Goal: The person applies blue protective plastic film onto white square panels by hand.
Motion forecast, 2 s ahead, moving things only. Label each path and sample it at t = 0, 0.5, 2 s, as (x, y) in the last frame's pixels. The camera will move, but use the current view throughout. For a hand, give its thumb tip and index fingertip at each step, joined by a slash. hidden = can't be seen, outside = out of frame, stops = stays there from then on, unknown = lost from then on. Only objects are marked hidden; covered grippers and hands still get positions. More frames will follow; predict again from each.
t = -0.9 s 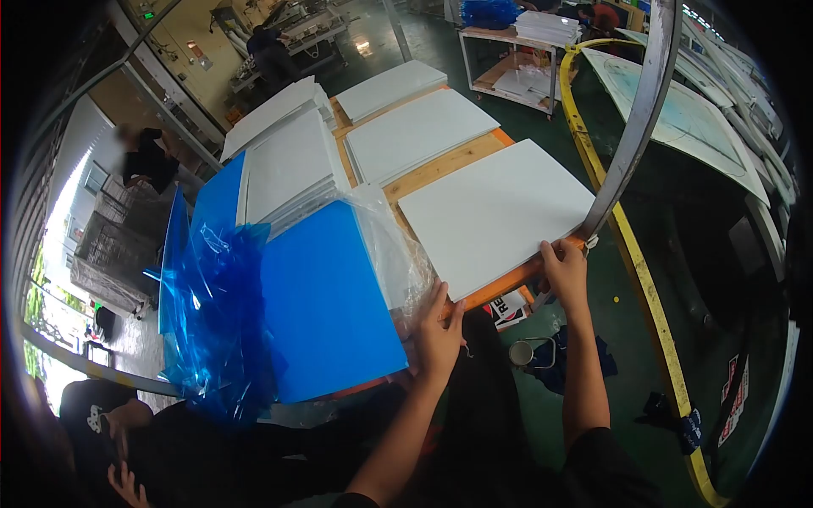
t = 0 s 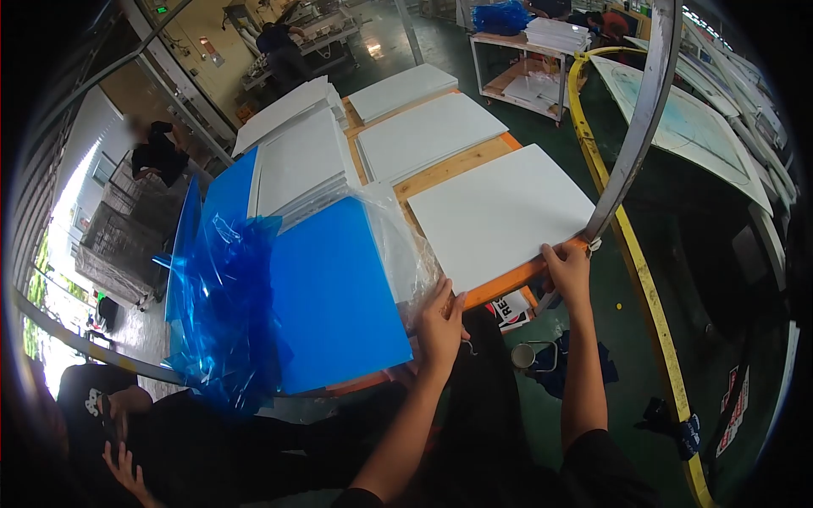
left hand: (464, 297)/(451, 281) (485, 336)/(475, 311) (334, 423)/(337, 407)
right hand: (547, 246)/(548, 260) (540, 265)/(544, 277) (329, 383)/(323, 381)

